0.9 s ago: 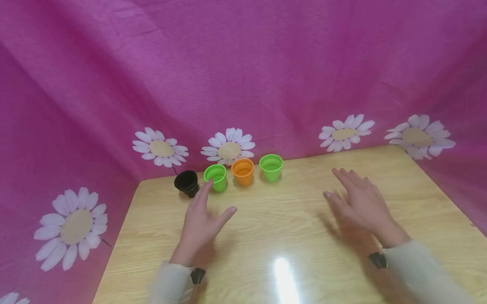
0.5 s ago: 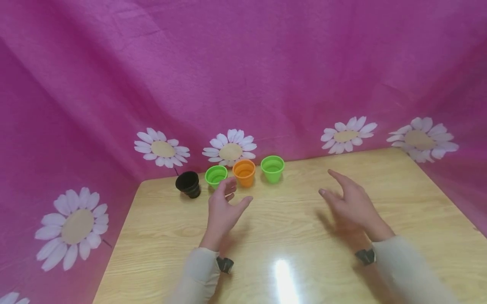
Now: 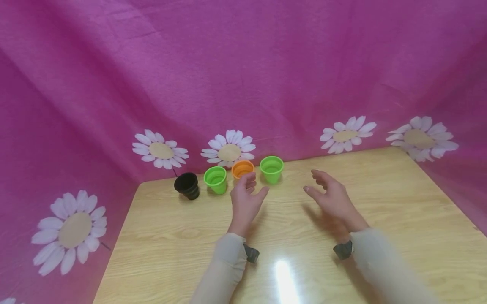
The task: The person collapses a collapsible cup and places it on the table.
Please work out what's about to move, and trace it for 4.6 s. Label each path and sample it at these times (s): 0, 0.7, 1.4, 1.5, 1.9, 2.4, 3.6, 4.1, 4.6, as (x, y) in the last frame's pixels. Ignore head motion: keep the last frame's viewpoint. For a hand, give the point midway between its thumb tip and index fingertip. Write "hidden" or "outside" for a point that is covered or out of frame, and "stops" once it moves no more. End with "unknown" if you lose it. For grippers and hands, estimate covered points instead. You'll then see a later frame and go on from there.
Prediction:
green collapsible cup: (272, 169) (272, 169) (272, 167) (272, 167) (272, 167) (273, 169) (276, 180) (277, 192) (280, 187)
left hand: (264, 179) (271, 170) (268, 168) (268, 168) (267, 166) (266, 167) (271, 178) (271, 179) (271, 183)
right hand: (308, 177) (292, 170) (280, 166) (280, 166) (280, 165) (281, 168) (282, 176) (284, 179) (286, 177)

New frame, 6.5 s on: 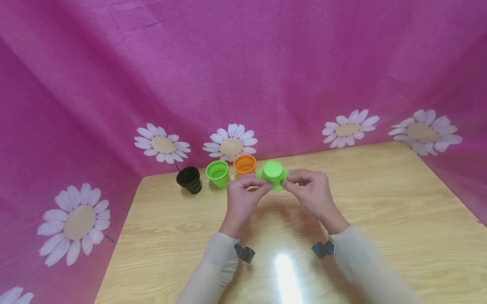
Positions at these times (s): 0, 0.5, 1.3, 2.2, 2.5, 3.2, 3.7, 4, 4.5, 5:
left hand: (273, 181) (274, 180) (271, 178) (271, 174) (271, 174) (274, 175) (271, 174) (268, 172) stops
right hand: (284, 179) (284, 178) (289, 169) (287, 172) (286, 173) (287, 174) (285, 176) (289, 171) stops

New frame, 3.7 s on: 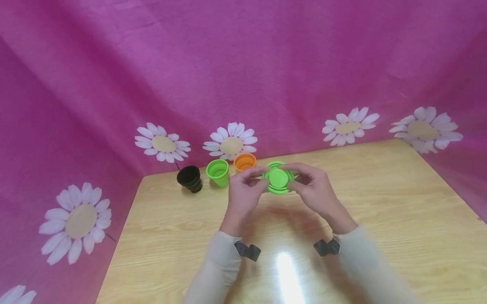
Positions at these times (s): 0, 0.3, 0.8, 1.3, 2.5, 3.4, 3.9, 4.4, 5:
green collapsible cup: (279, 179) (278, 177) (279, 171) (277, 171) (275, 172) (271, 172) (269, 174) (272, 176) (273, 178)

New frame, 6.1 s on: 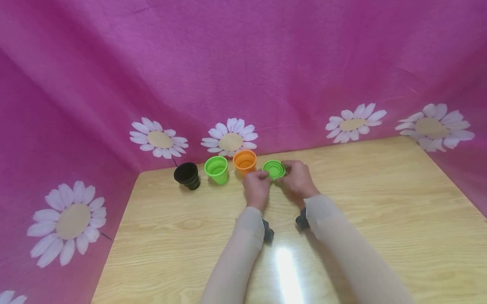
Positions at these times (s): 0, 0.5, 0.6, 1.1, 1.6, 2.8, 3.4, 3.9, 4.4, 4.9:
orange collapsible cup: (245, 161) (245, 161) (245, 161) (245, 161) (244, 162) (247, 168) (250, 172) (252, 176) (254, 186) (253, 188)
left hand: (273, 174) (273, 175) (272, 175) (261, 178) (246, 165) (245, 167) (250, 174) stops
right hand: (280, 172) (279, 172) (278, 173) (273, 166) (259, 163) (258, 167) (261, 173) stops

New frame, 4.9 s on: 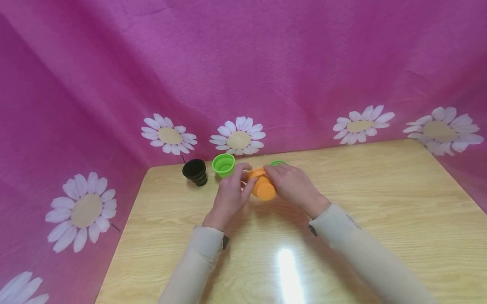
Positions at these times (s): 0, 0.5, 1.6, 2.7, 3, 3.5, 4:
orange collapsible cup: (262, 184) (266, 179) (256, 170) (260, 165) stops
right hand: (269, 173) (272, 175) (271, 175) (267, 171) (268, 169) (275, 167) (276, 162)

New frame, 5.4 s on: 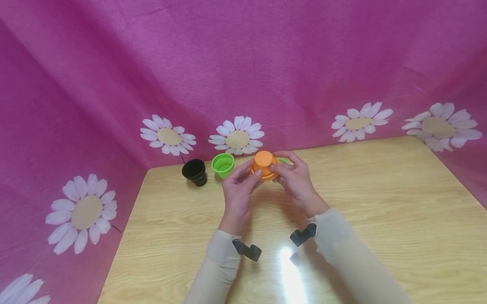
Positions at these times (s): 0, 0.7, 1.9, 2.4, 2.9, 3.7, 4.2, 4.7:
orange collapsible cup: (264, 165) (265, 167) (262, 171) (262, 173) (263, 178) (264, 173) (264, 171) (260, 167)
left hand: (259, 164) (258, 166) (258, 167) (258, 170) (260, 174) (258, 171) (255, 168) (252, 167)
right hand: (274, 159) (273, 161) (271, 167) (267, 166) (269, 171) (271, 160) stops

